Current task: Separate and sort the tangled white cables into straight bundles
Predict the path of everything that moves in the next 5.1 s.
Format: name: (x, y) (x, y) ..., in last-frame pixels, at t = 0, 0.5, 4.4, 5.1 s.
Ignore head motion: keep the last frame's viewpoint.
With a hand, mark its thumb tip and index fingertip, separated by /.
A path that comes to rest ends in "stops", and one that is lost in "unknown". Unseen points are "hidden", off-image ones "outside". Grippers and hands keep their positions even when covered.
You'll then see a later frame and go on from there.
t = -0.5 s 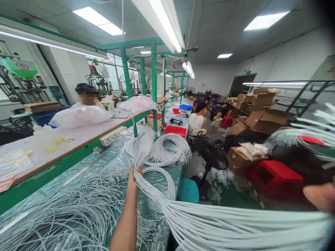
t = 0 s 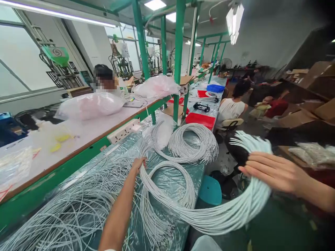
long white cable bundle: (194, 218) (177, 138) (176, 167) (176, 167)
left hand: (147, 156)/(145, 160) (155, 126)/(149, 125) unknown
right hand: (233, 167)/(236, 168) (200, 144)/(197, 144) outside (145, 233)/(145, 250)

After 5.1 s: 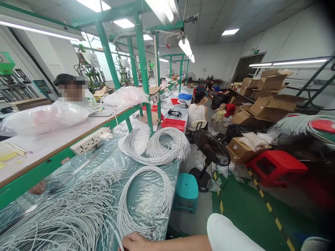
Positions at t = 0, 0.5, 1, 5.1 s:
handful of loose white cables: (120, 242) (132, 247) outside (77, 226)
right hand: (119, 242)/outside (126, 223)/(125, 238) (124, 223)/(123, 232) (79, 212)/(82, 214)

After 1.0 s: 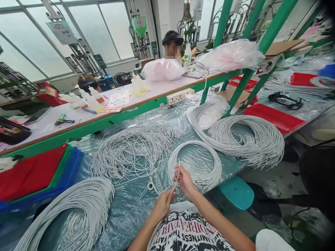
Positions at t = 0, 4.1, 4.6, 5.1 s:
handful of loose white cables: (175, 183) (155, 144) (171, 141) (162, 164)
right hand: (179, 164)/(176, 168) (157, 138)/(158, 140) (171, 140)/(170, 140) (175, 150)/(171, 156)

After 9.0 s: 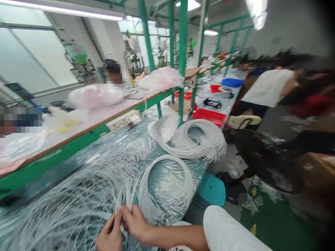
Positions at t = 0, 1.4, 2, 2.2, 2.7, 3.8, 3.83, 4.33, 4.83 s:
handful of loose white cables: (125, 209) (124, 217) (127, 214) (129, 213) (128, 215) (115, 232) (114, 231) (114, 230) (114, 234)
left hand: (122, 212)/(122, 211) (115, 216)/(122, 221) (122, 224)/(126, 237) (125, 226)/(130, 237) (124, 226)/(128, 241) (104, 222)/(110, 224) (102, 221)/(108, 223) (105, 220)/(111, 226) (104, 223)/(108, 236)
right hand: (122, 204)/(124, 212) (124, 203)/(125, 212) (121, 209)/(119, 218) (123, 207)/(121, 215) (122, 211)/(118, 218) (118, 232)/(126, 248) (117, 234)/(126, 250) (116, 242)/outside (113, 249)/outside

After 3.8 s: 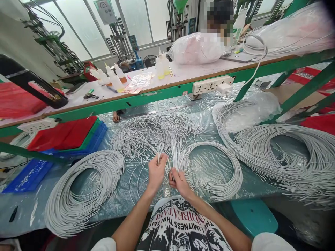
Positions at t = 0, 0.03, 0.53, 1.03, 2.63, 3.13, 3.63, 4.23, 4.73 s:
handful of loose white cables: (170, 166) (170, 165) (170, 165) (169, 167) (175, 161) (177, 160) (174, 160) (172, 160) (168, 165)
right hand: (172, 168)/(171, 179) (172, 169)/(171, 180) (170, 172)/(171, 183) (167, 174)/(170, 186) (174, 161)/(171, 172) (176, 160)/(174, 169) (174, 163)/(169, 167) (176, 165)/(173, 177) (170, 170)/(171, 182)

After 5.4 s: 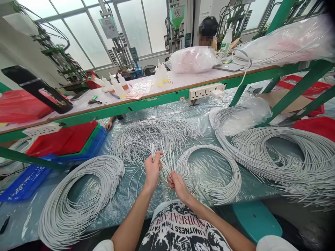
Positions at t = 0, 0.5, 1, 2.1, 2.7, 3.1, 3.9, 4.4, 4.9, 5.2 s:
handful of loose white cables: (167, 166) (168, 165) (169, 165) (162, 169) (158, 165) (174, 167) (172, 164) (169, 164) stops
left hand: (160, 151)/(162, 155) (158, 152)/(163, 158) (159, 153)/(163, 161) (160, 157)/(163, 162) (158, 156)/(162, 162) (177, 172)/(177, 180) (173, 162)/(166, 173) (164, 156)/(168, 163) (167, 158)/(172, 163) (165, 159)/(167, 166)
right hand: (172, 170)/(173, 183) (173, 168)/(173, 181) (174, 167)/(173, 179) (167, 176)/(169, 187) (177, 164)/(171, 171) (179, 152)/(175, 160) (173, 159)/(177, 169) (171, 163)/(169, 172) (168, 168)/(170, 178) (167, 168)/(170, 177)

